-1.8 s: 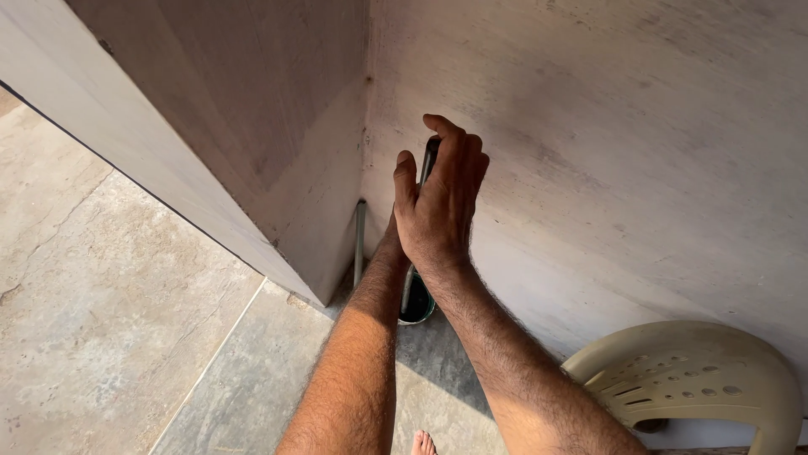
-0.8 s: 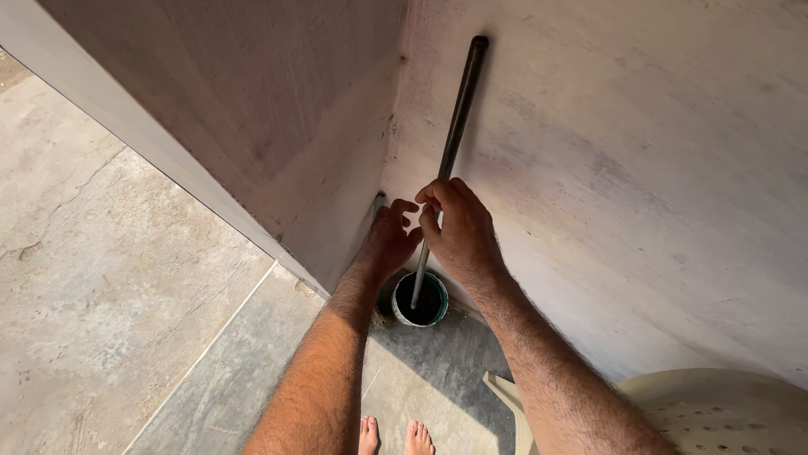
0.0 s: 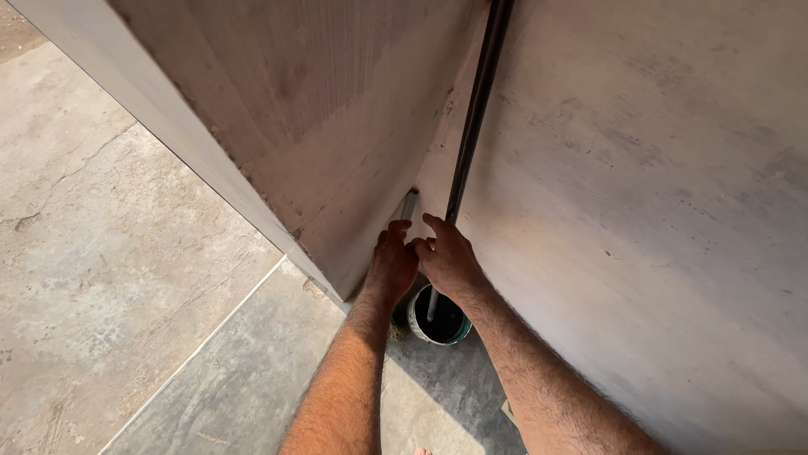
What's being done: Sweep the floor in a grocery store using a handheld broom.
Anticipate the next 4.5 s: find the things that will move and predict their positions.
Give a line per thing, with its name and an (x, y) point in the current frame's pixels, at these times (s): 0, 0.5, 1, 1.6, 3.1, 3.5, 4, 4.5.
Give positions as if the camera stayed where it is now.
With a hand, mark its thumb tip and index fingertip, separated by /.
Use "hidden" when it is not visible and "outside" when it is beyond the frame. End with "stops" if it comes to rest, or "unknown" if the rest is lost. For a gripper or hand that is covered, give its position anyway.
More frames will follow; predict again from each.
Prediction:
bunch of straw brooms with grey and green handles: (401, 263) (401, 263) (389, 255) (387, 263) (391, 313) (394, 316) (394, 319) (405, 356)
left hand: (412, 240)/(405, 220) (406, 224)/(394, 202) (403, 220)/(397, 201) (401, 230)/(396, 204) (393, 265)/(392, 254) (394, 266)/(394, 256) (390, 270)/(392, 259) (381, 275)/(383, 259)
right hand: (419, 244)/(427, 219) (410, 220)/(420, 193) (405, 217)/(416, 183) (415, 220)/(419, 187) (391, 261)/(395, 256) (394, 264)/(397, 258) (392, 268)/(396, 261) (385, 280)/(394, 272)

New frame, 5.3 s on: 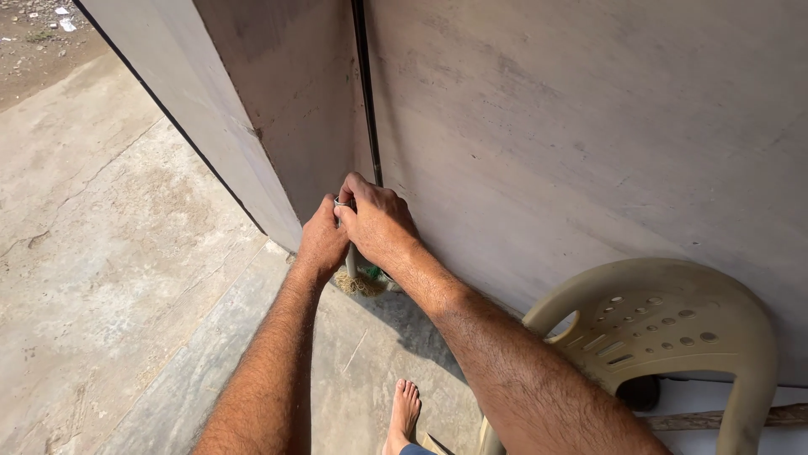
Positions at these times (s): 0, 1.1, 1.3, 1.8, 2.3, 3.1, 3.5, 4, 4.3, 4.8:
left hand: (356, 211)/(341, 204) (367, 329)/(384, 334) (362, 348)/(385, 352) (351, 412)/(380, 418) outside outside outside outside outside outside
right hand: (339, 211)/(348, 203) (356, 377)/(384, 350) (348, 413)/(378, 383) outside outside outside outside outside outside outside

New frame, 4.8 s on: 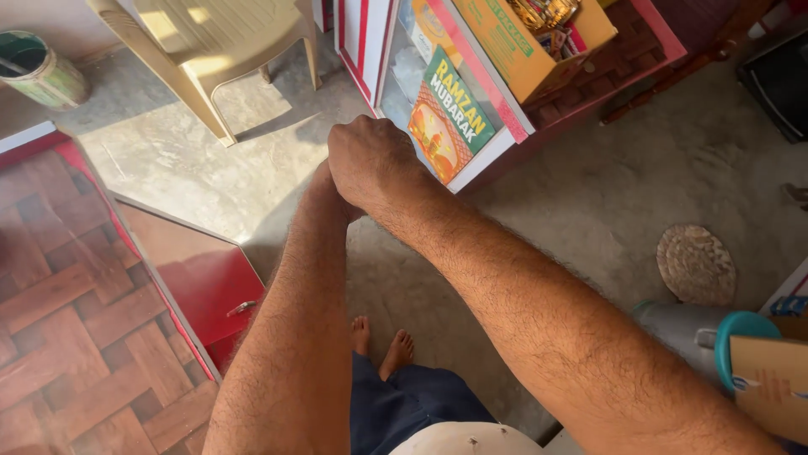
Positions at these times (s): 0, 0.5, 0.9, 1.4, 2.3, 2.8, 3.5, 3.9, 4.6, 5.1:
bunch of straw brooms with grey and green handles: hidden (412, 221) (421, 245) (483, 275) hidden hidden (730, 149) (779, 140) outside outside
left hand: (389, 188)/(385, 172) (447, 184)/(444, 178) (436, 179)/(441, 190) (497, 210)/(496, 225) (618, 270)/(613, 259) (667, 234)/(659, 231) (687, 194)/(684, 197) (760, 183)/(748, 186) outside/(804, 148) outside
right hand: (354, 165)/(356, 155) (423, 172)/(429, 165) (439, 192)/(442, 187) (506, 234)/(512, 226) (669, 251)/(674, 254) (725, 208)/(723, 210) outside/(799, 164) outside outside outside

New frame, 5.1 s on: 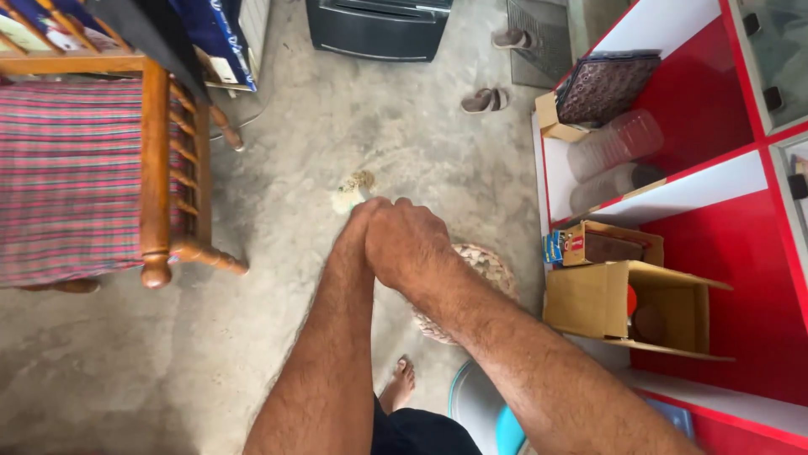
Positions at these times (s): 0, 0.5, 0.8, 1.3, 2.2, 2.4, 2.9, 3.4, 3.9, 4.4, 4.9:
bunch of straw brooms with grey and green handles: (357, 200) (408, 107) (421, 85) (470, 52) (476, 8) outside outside outside outside outside outside
left hand: (387, 207)/(398, 217) (422, 116)/(444, 134) (437, 103)/(451, 119) (485, 73)/(496, 87) (491, 30)/(494, 42) (491, 12)/(496, 28) (487, 2)/(495, 21) (482, 2)/(495, 12) outside/(491, 5) outside outside
right hand: (386, 243)/(390, 233) (426, 153)/(433, 130) (441, 119)/(447, 102) (503, 79)/(503, 64) (509, 17)/(510, 4) (506, 10)/outside (503, 0)/outside outside outside outside outside

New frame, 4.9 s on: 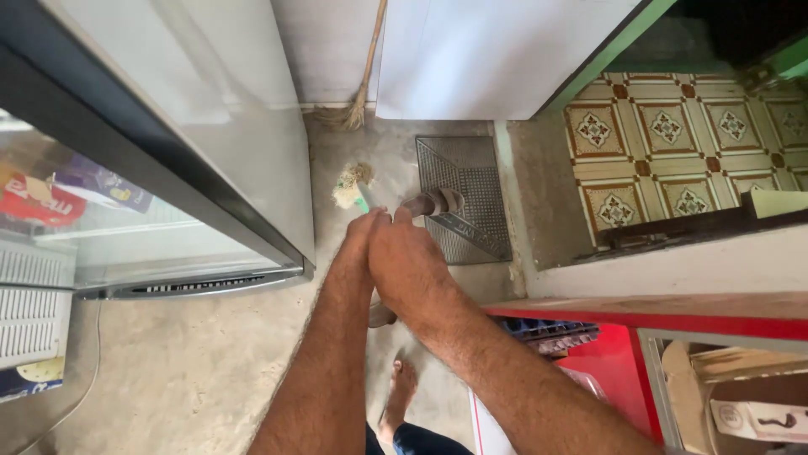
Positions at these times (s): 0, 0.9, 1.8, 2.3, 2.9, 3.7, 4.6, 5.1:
bunch of straw brooms with grey and green handles: (361, 198) (378, 110) (382, 76) (391, 55) (397, 44) (408, 41) (413, 40) (416, 44)
left hand: (381, 206)/(395, 221) (395, 143)/(406, 154) (393, 93)/(406, 107) (403, 77)/(413, 90) (404, 67)/(417, 81) (416, 65)/(424, 77) (420, 63)/(430, 76) (423, 69)/(433, 82)
right hand: (394, 263)/(390, 220) (400, 168)/(405, 131) (406, 118)/(410, 87) (424, 94)/(425, 68) (426, 70)/(426, 48) (436, 60)/(441, 43) (448, 62)/(450, 44) (453, 63)/(452, 49)

